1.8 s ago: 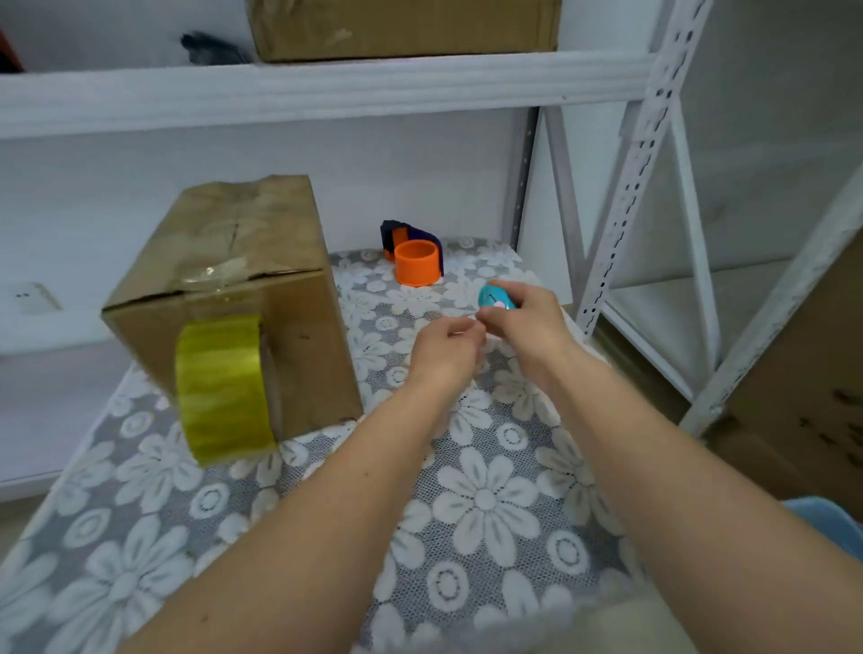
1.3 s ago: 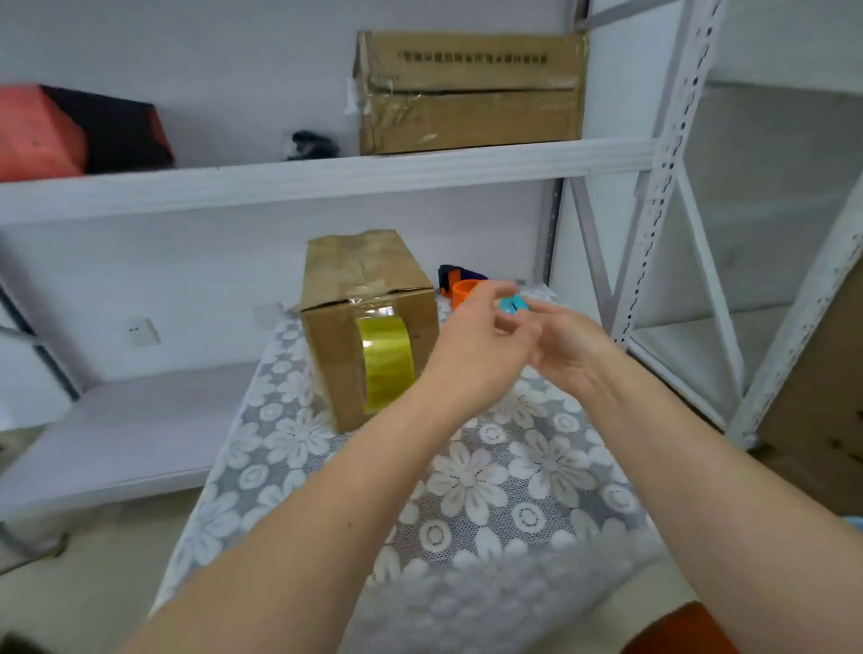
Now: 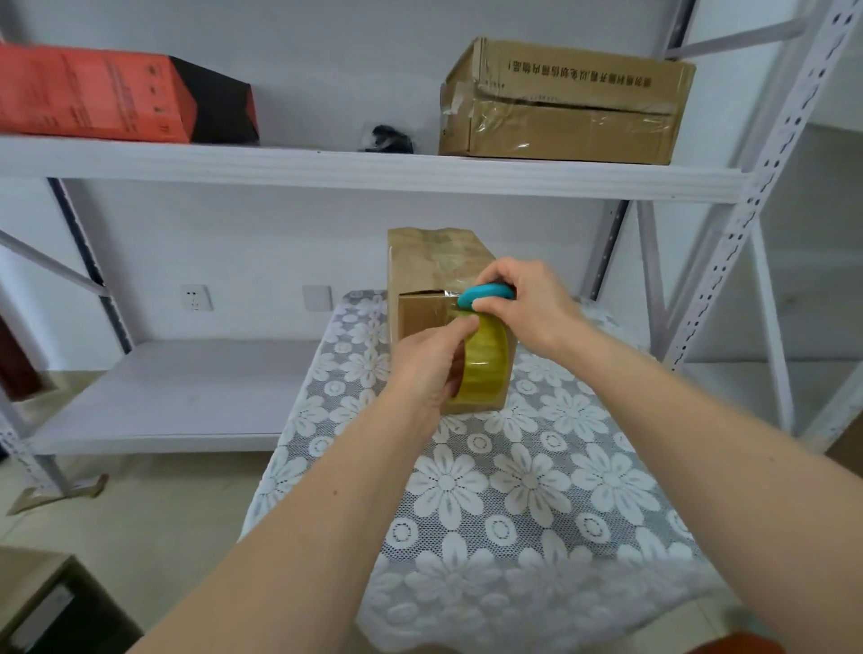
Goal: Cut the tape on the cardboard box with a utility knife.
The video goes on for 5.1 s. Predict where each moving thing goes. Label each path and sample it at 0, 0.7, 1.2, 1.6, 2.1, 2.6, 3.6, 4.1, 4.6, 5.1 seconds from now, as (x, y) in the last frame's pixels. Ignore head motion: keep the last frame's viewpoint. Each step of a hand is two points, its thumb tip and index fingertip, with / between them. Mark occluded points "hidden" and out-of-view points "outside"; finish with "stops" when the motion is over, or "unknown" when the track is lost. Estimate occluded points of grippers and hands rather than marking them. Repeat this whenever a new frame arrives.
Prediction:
yellowish clear tape roll: (481, 361) (478, 360) (476, 361) (476, 359) (476, 360) (477, 359) (478, 356) (477, 356) (463, 369) (448, 398)
small teal utility knife: (485, 294) (481, 295) (474, 294) (475, 295) (470, 294) (471, 293) (498, 293) (509, 295) (509, 293) (507, 315)
left hand: (483, 323)/(477, 331) (477, 321)/(479, 329) (474, 326)/(474, 330) (473, 324)/(474, 329) (471, 324)/(473, 331) (470, 321)/(473, 330) (470, 321)/(475, 327) (468, 320)/(473, 328) (463, 350)/(465, 344) (470, 347)/(449, 367)
right hand: (471, 299)/(472, 292) (466, 299)/(471, 293) (460, 300)/(465, 295) (461, 299)/(465, 293) (455, 299)/(458, 294) (456, 297)/(457, 293) (482, 297)/(485, 293) (495, 301)/(498, 297) (505, 290)/(500, 272) (504, 312)/(494, 299)

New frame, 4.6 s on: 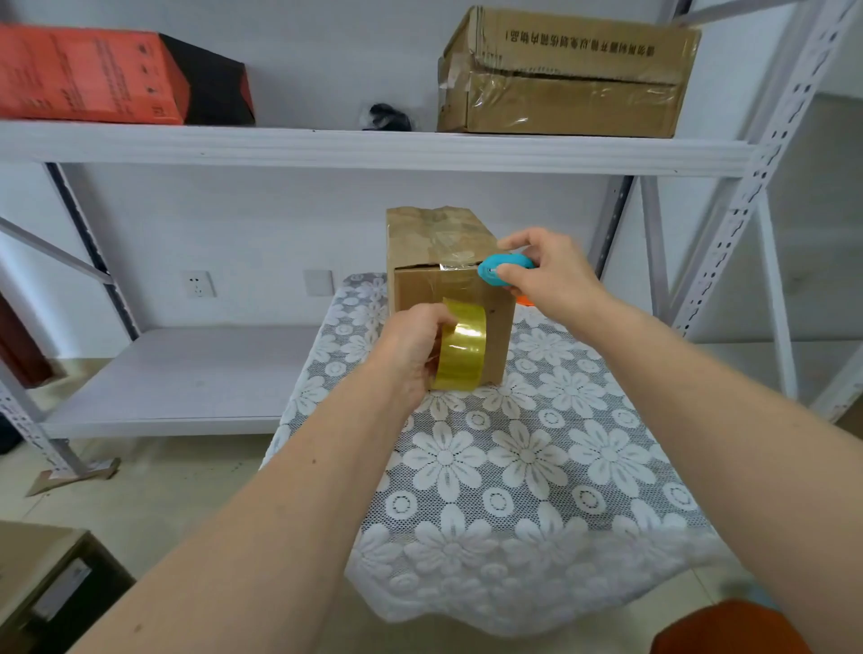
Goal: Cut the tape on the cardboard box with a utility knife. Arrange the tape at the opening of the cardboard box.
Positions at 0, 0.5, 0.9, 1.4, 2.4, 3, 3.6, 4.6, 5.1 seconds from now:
yellowish clear tape roll: (460, 345) (445, 373) (446, 412) (434, 414) stops
small teal utility knife: (504, 268) (503, 290) (505, 364) (501, 409) (517, 420) stops
left hand: (459, 326)/(461, 320) (466, 323)/(446, 343) (454, 408)/(448, 403) (449, 453)/(446, 424) (431, 319)/(424, 248) (403, 309)/(427, 253) (407, 314)/(427, 261) stops
right hand: (502, 267)/(496, 248) (501, 288)/(491, 276) (489, 355)/(505, 353) (511, 400)/(497, 386) (444, 244)/(438, 251) (435, 266)/(446, 249) (446, 272)/(450, 252) (467, 277)/(463, 252) (474, 285)/(472, 259)

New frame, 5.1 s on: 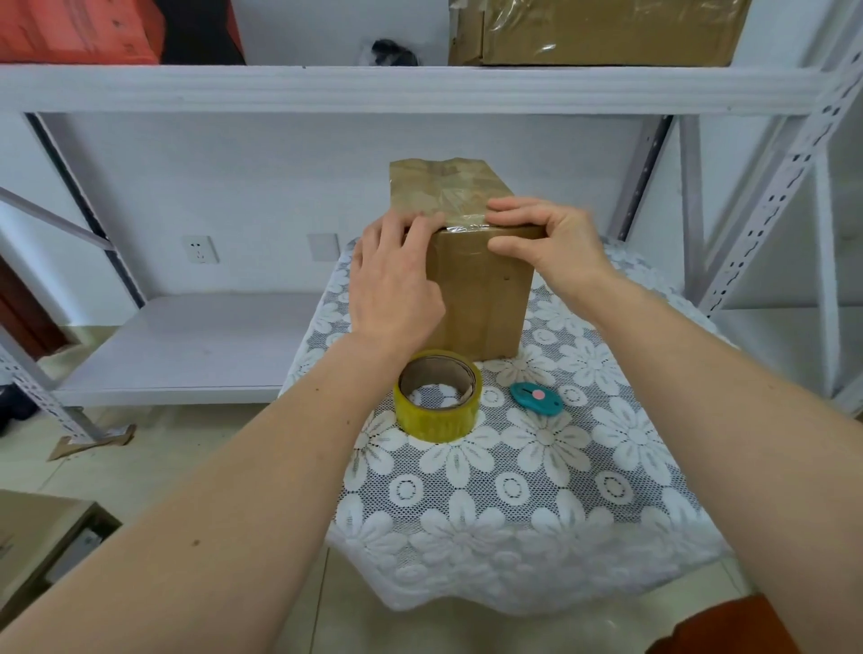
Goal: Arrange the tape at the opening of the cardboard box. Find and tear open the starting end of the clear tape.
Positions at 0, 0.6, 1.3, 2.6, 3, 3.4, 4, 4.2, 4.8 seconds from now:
yellowish clear tape roll: (438, 395) (438, 395) (469, 384) (513, 385) (498, 399) (518, 400) (518, 391) stops
left hand: (412, 282)/(435, 217) (416, 316)/(392, 243) (490, 384)/(468, 403) (518, 392)/(517, 397) (492, 370)/(484, 387) (527, 431)/(516, 380) (527, 447)/(513, 359) (517, 440)/(506, 363) (509, 385)/(488, 371)
right hand: (489, 246)/(488, 215) (563, 272)/(549, 251) (497, 353)/(468, 351) (525, 344)/(492, 369) (489, 416)/(476, 382) (549, 373)/(508, 381) (508, 379)/(497, 376) (509, 403)/(493, 376) (530, 374)/(494, 376)

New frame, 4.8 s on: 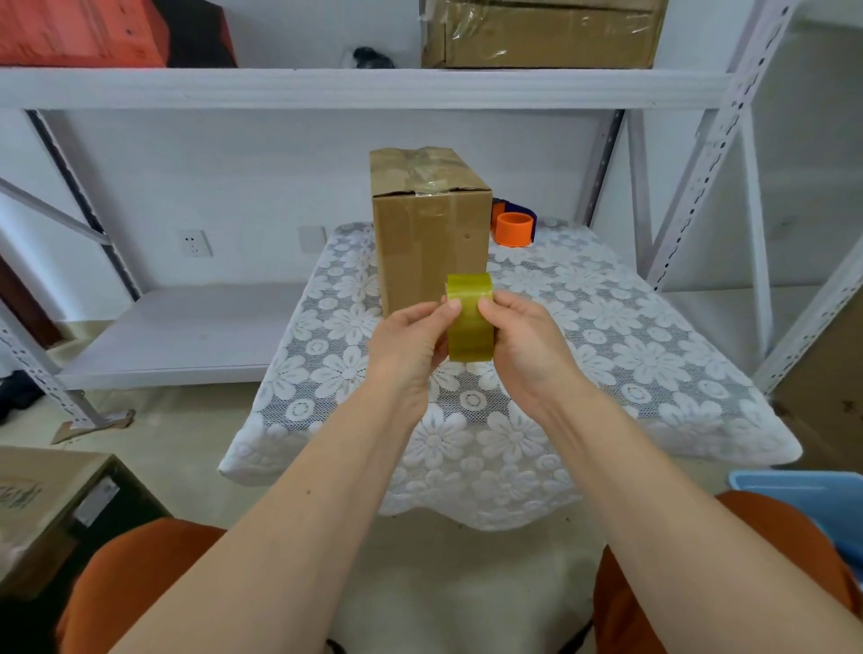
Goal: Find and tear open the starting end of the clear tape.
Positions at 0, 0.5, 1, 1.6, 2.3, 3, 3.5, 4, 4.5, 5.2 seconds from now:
yellowish clear tape roll: (469, 317) (475, 315) (461, 321) (461, 316) (463, 316) (459, 317) (458, 320) (445, 326) stops
left hand: (462, 305)/(449, 302) (485, 314)/(495, 313) (482, 329)/(492, 328) (488, 335)/(491, 327) (484, 335)/(486, 322) (480, 328)/(485, 325) (478, 338)/(486, 331) (446, 301)/(463, 308) (440, 296)/(469, 305) (423, 308)/(446, 318)
right hand: (478, 296)/(451, 299) (488, 281)/(457, 296) (471, 293)/(472, 312) (466, 288)/(455, 301) (467, 285)/(454, 298) (463, 285)/(454, 302) (462, 285)/(450, 302) (474, 317)/(465, 311) (467, 327)/(466, 322) (445, 341)/(454, 338)

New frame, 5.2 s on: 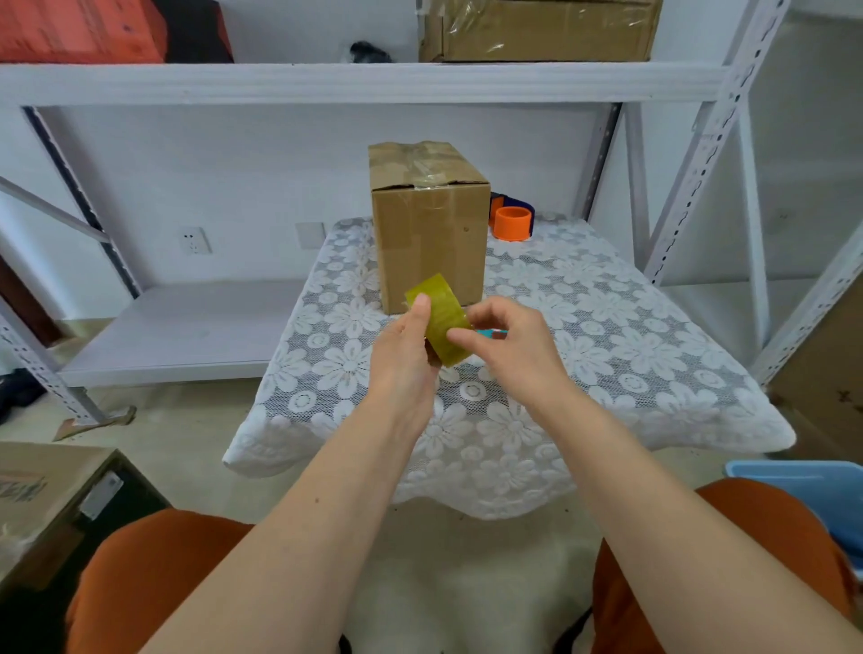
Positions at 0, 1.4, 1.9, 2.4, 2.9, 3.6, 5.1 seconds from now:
yellowish clear tape roll: (440, 320) (466, 332) (459, 335) (447, 319) stops
left hand: (423, 300)/(446, 310) (449, 329)/(448, 321) (439, 328)/(440, 328) (457, 319)/(461, 324) (464, 327)/(465, 323) (462, 331)/(463, 326) (449, 303)/(473, 301)
right hand: (445, 332)/(455, 329) (457, 347)/(466, 342) (451, 352)/(461, 346) (437, 355)/(470, 349) (435, 356)/(476, 343) (436, 353)/(466, 339) (448, 340)/(473, 316)

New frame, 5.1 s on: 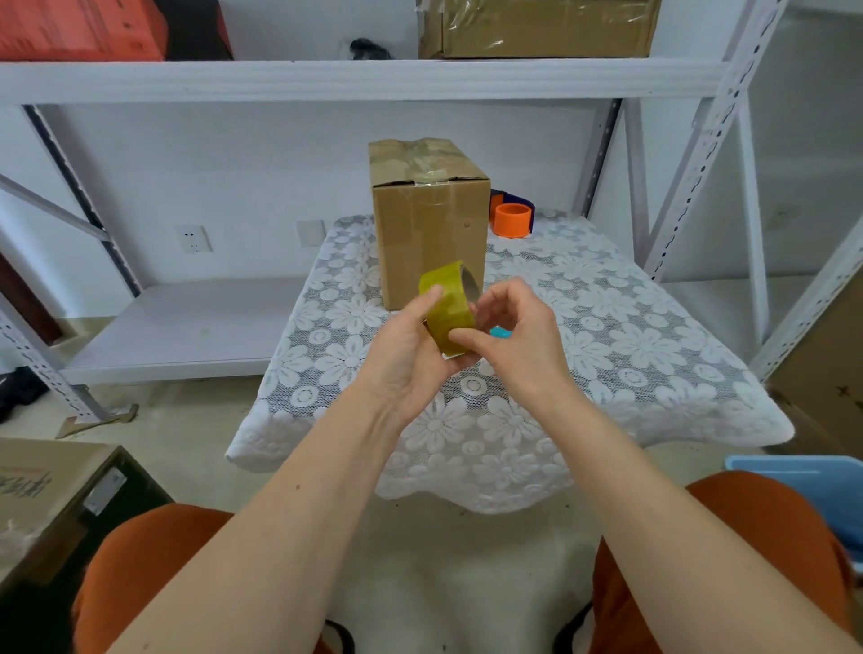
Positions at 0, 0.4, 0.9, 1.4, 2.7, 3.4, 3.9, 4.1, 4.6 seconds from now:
yellowish clear tape roll: (449, 309) (452, 312) (449, 315) (445, 315) (443, 319) (487, 303) (484, 321) (481, 318) (480, 326)
left hand: (449, 298)/(473, 296) (445, 305)/(468, 303) (436, 300)/(459, 307) (439, 299)/(465, 315) (440, 305)/(465, 320) (473, 330)/(467, 312) (467, 343)/(469, 340) (465, 341)/(450, 334) (453, 348)/(455, 349)
right hand: (449, 334)/(473, 310) (471, 311)/(467, 300) (471, 313)/(471, 318) (469, 316)/(468, 321) (469, 319)/(473, 327) (496, 295)/(490, 303) (475, 326)/(474, 332) (475, 323)/(471, 325) (468, 336)/(473, 349)

